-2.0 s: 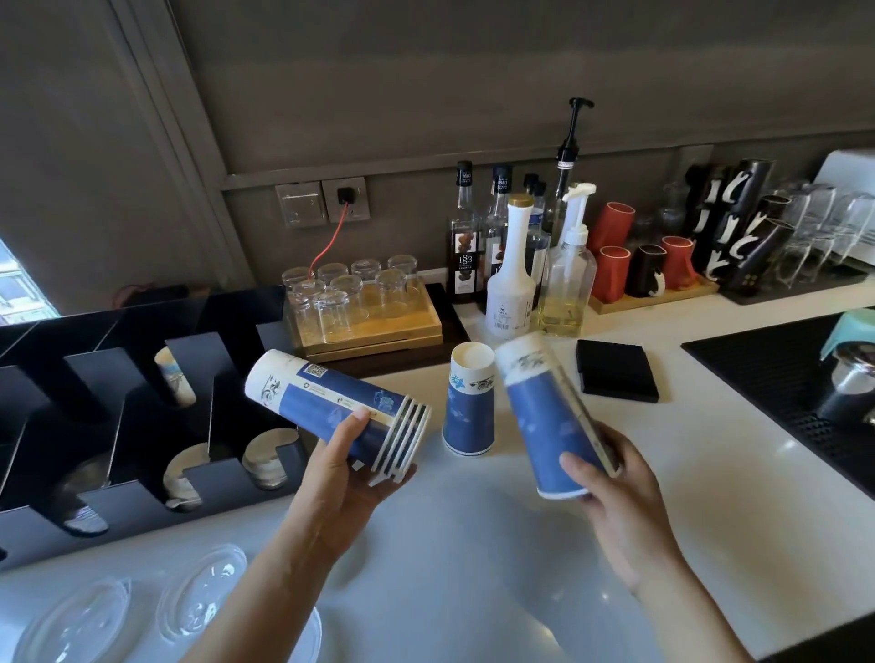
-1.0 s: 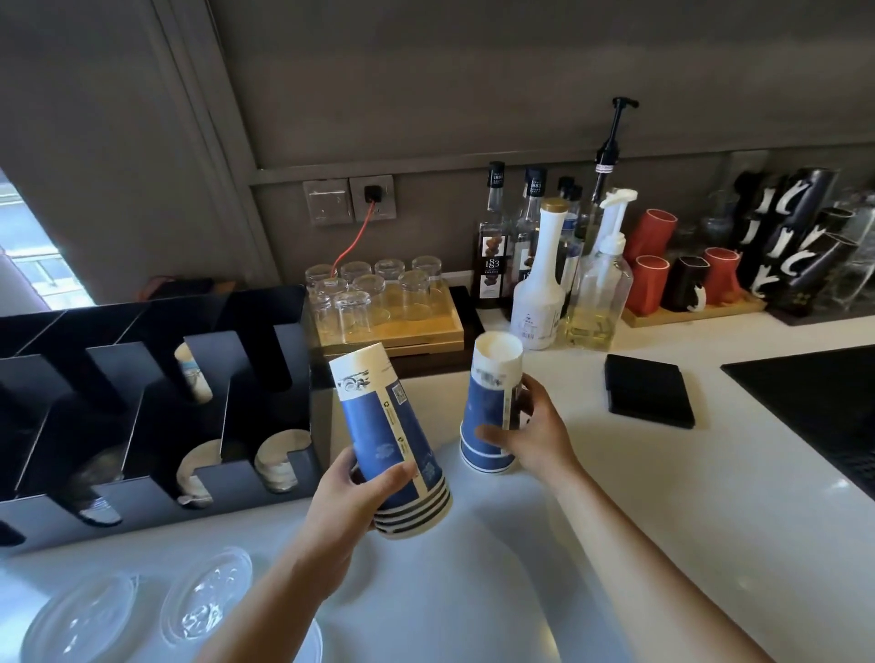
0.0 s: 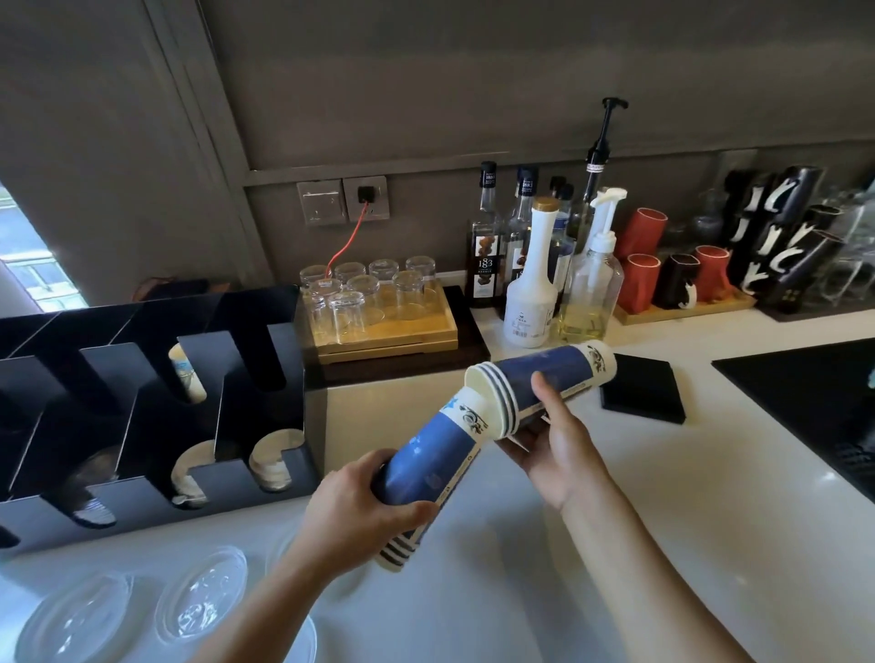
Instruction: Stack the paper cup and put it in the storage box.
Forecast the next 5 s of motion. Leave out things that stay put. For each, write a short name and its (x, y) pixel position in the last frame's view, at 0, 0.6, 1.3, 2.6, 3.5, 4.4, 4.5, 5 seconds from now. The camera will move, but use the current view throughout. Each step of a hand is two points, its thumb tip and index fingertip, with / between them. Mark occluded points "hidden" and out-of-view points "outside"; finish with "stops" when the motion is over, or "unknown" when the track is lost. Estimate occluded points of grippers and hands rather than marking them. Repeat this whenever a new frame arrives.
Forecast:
stack of blue paper cups: (431, 472) (422, 437) (395, 438) (214, 477) (174, 282) (250, 365) (251, 366) (253, 378)
blue paper cup: (551, 379) (538, 411) (490, 410) (340, 429) (254, 241) (244, 271) (245, 272) (251, 285)
short stack of blue paper cups: (489, 401) (475, 437) (385, 449) outside outside hidden hidden hidden
left hand: (432, 508)/(409, 467) (432, 459)/(387, 383) (428, 459)/(388, 391) (211, 482)/(216, 403) outside outside outside outside
right hand: (529, 379)/(516, 383) (518, 410)/(502, 411) (500, 403)/(491, 397) (291, 449)/(339, 416) (214, 234)/(264, 237) (216, 318)/(260, 282) (218, 318)/(262, 284) (230, 335)/(264, 296)

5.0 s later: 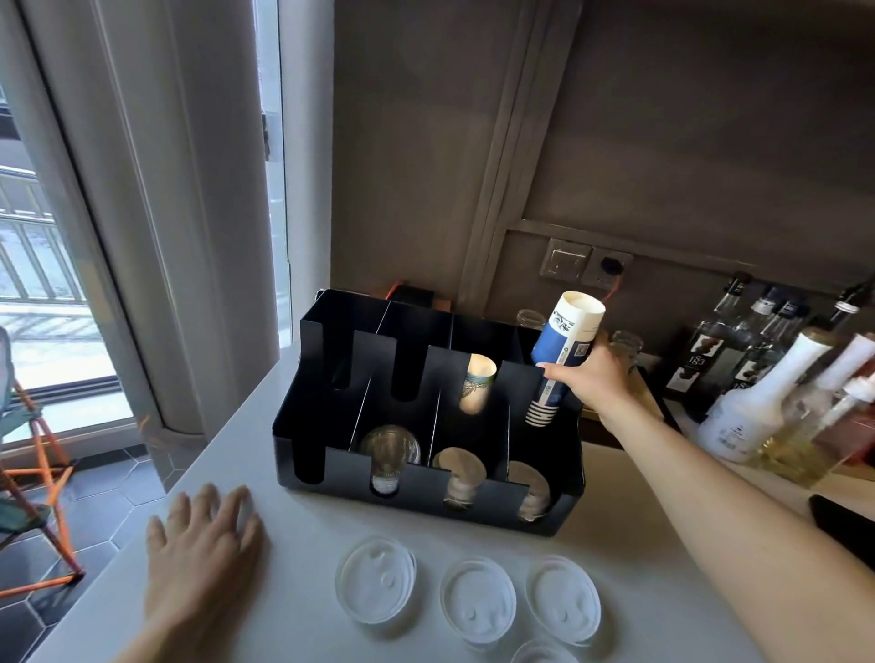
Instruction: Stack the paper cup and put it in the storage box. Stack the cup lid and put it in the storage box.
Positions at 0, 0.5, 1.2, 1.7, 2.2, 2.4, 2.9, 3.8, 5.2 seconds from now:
blue paper cup: (569, 335) (549, 371) stops
translucent plastic cup lid: (376, 580) (376, 580) (376, 580) (376, 580) (396, 590) (467, 621) (574, 660) (532, 586) (527, 459)
translucent plastic cup lid: (544, 652) (544, 652) (544, 652) (544, 652) outside outside outside (532, 593) (528, 455)
left hand: (250, 519)/(243, 499) (251, 519)/(244, 501) (324, 585)/(320, 535) (417, 608)/(390, 509) (425, 637)/(408, 538) outside/(487, 572) outside/(604, 617) (561, 536)/(579, 563) (391, 564)/(388, 532)
right hand: (538, 372)/(569, 346) (546, 370)/(572, 334) (565, 456)/(579, 427) outside/(574, 632) outside/(572, 657) outside/(568, 662) outside/(619, 618) (514, 635)/(547, 512) (555, 488)/(516, 431)

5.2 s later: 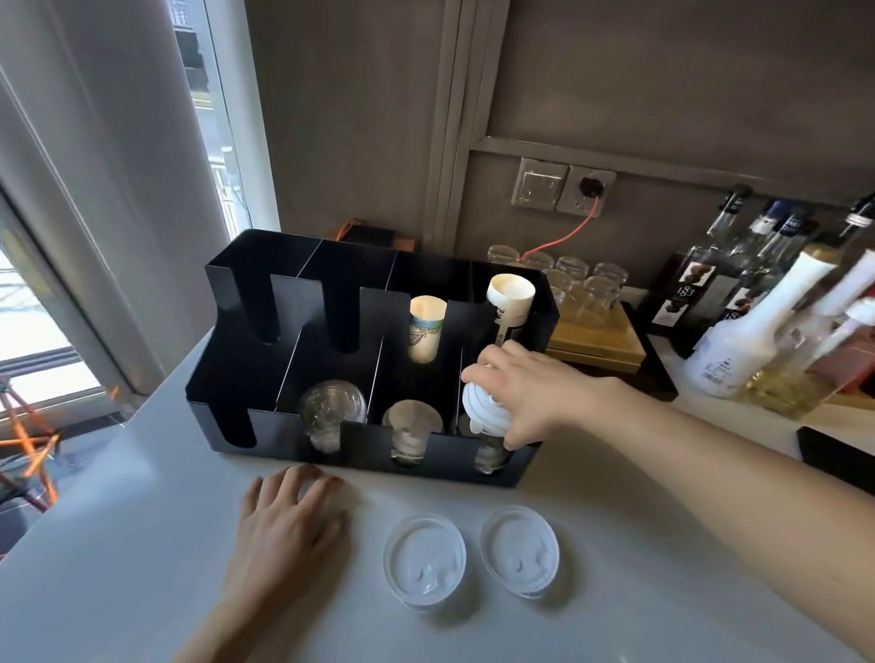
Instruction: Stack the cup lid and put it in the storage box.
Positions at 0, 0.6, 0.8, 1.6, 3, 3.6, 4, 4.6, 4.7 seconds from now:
translucent plastic cup lid: (487, 407) (482, 410) (488, 427) stops
translucent plastic cup lid: (424, 559) (424, 559) (424, 559) (435, 560) (505, 559) (504, 530) (471, 476) (414, 371) (408, 382)
translucent plastic cup lid: (520, 550) (520, 550) (520, 550) (521, 549) (522, 562) (518, 533) (485, 476) (420, 373) (413, 384)
translucent plastic cup lid: (489, 403) (484, 406) (488, 424) stops
left hand: (336, 525)/(334, 492) (336, 523)/(335, 492) (335, 523)/(334, 493) (463, 606)/(431, 496) (528, 567)/(519, 540) (380, 545)/(373, 517) (338, 534)/(319, 492) stops
right hand: (510, 439)/(470, 379) (490, 451)/(477, 388) (482, 468)/(470, 363) (503, 605)/(542, 485) (468, 614)/(507, 482) (484, 572)/(493, 459) (457, 521)/(450, 409) (420, 408)/(416, 358) (424, 411)/(416, 371)

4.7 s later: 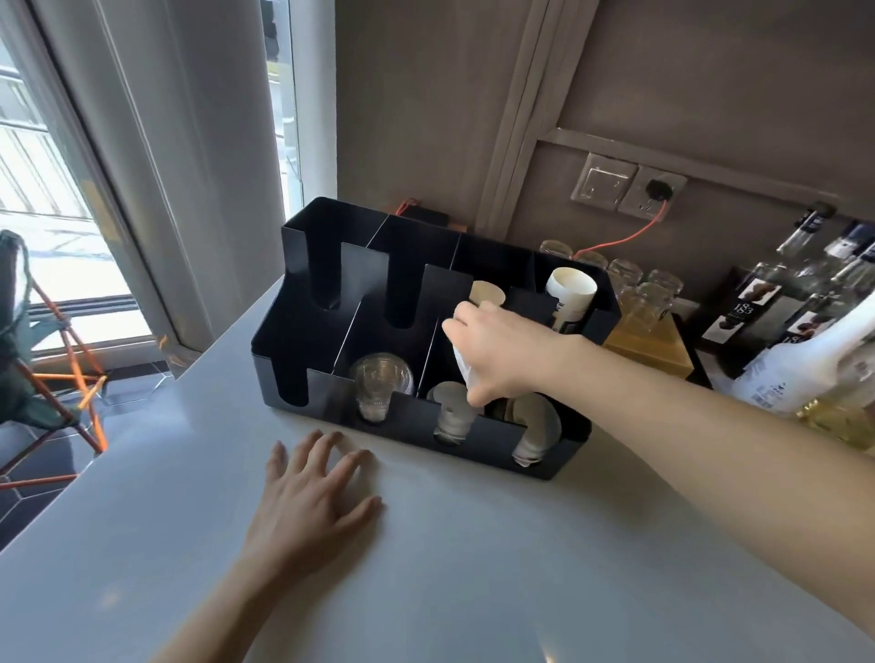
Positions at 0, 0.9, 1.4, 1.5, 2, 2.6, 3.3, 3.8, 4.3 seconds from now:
translucent plastic cup lid: (465, 362) (455, 392) (442, 392) stops
translucent plastic cup lid: (469, 365) (455, 389) (444, 390) stops
right hand: (477, 392)/(474, 353) (463, 378)/(465, 374) (459, 408)/(456, 391) (456, 409)/(460, 392) (465, 394)/(446, 396) (455, 399)/(445, 391) (453, 397)/(442, 398) (454, 403)/(452, 408) (455, 403)/(449, 406)

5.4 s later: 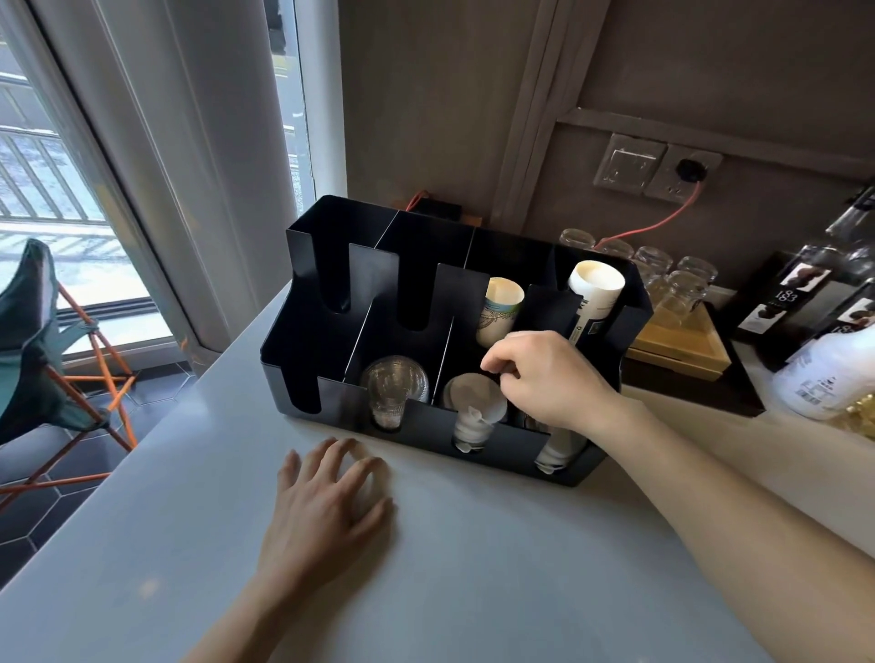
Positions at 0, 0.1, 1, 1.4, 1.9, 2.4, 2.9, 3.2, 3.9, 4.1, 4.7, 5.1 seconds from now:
left hand: (387, 504)/(374, 472) (386, 504)/(373, 472) (383, 502)/(370, 467) (385, 503)/(373, 467) (385, 503)/(372, 468) (385, 503)/(371, 469) (385, 504)/(372, 469) (385, 501)/(369, 470) (390, 486)/(373, 466) stops
right hand: (514, 371)/(484, 370) (513, 365)/(483, 363) (479, 409)/(489, 405) (482, 396)/(483, 393) (485, 402)/(483, 403) (479, 404)/(476, 402) (472, 397)/(472, 382) (579, 395)/(575, 384) (554, 442)/(556, 415) (553, 438)/(553, 410) (559, 433)/(555, 405) (564, 431)/(558, 410)

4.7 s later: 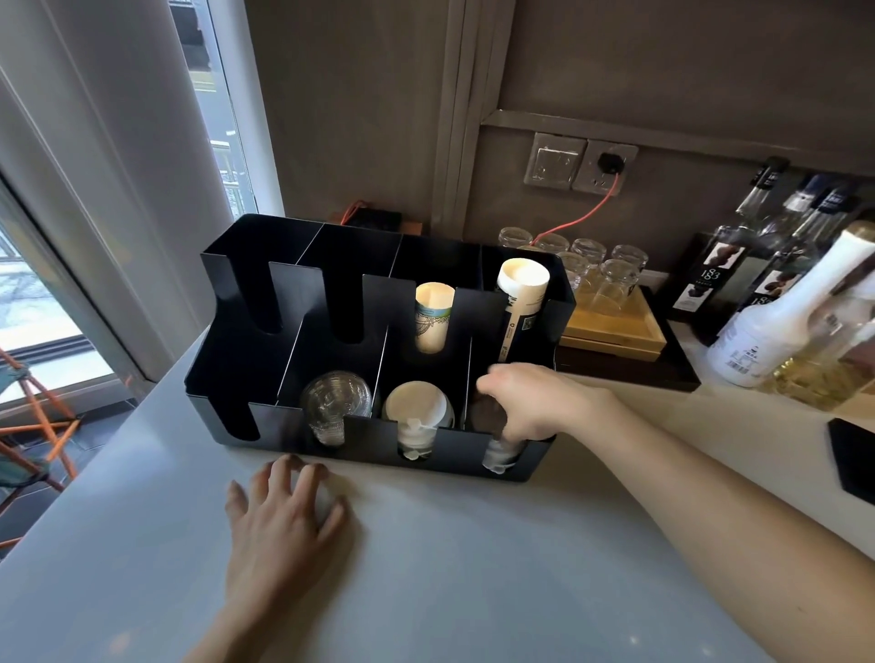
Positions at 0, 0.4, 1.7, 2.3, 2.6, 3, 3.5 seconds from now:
right hand: (504, 430)/(496, 403) (509, 428)/(499, 408) (501, 431)/(493, 397) (521, 407)/(513, 387) (509, 435)/(490, 403) (506, 453)/(495, 408) (504, 452)/(495, 407)

